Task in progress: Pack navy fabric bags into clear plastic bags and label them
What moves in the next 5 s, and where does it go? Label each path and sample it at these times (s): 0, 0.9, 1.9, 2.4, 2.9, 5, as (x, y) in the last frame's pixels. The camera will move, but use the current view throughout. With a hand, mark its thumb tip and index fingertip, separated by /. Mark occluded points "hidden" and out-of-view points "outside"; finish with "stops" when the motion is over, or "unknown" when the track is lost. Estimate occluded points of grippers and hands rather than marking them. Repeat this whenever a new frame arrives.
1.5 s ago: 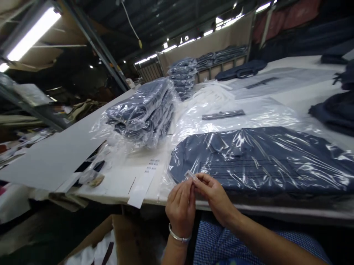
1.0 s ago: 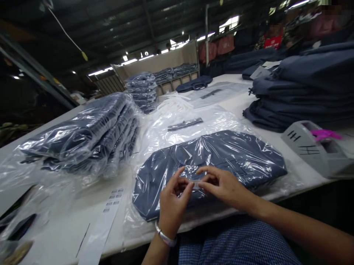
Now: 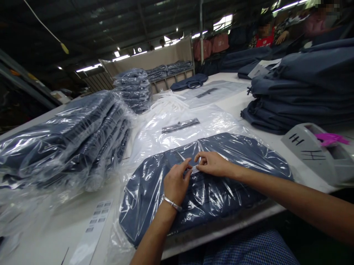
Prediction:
navy bag wrapped in clear plastic: (201, 184) (201, 184) (217, 191) (102, 155) outside (29, 115)
right hand: (200, 167)/(195, 163) (198, 169)/(196, 163) (222, 204)/(212, 194) unknown

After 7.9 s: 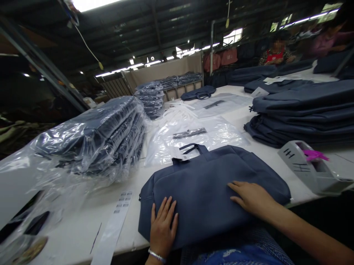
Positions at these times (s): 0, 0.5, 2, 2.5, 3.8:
navy fabric bag with handles: (210, 191) (218, 194) stops
left hand: (174, 216)/(176, 201) (169, 195)/(171, 187) (185, 164)/(187, 158) (186, 180)/(186, 170) (192, 187)/(196, 182)
right hand: (228, 195)/(224, 184) (179, 194)/(178, 196) (190, 168)/(189, 169) (190, 176)/(191, 179) (206, 183)/(199, 179)

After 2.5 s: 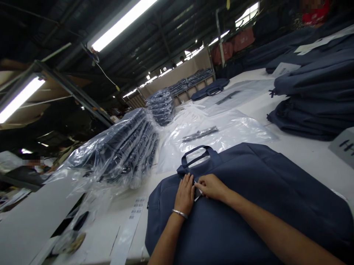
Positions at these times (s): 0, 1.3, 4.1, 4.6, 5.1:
navy fabric bag with handles: (241, 206) (241, 206) (234, 186) (208, 102) (224, 200)
left hand: (194, 188)/(194, 177) (200, 197)/(205, 191) (207, 207)/(205, 190) (177, 189)/(211, 162) unknown
right hand: (196, 184)/(198, 187) (214, 193)/(206, 188) unknown

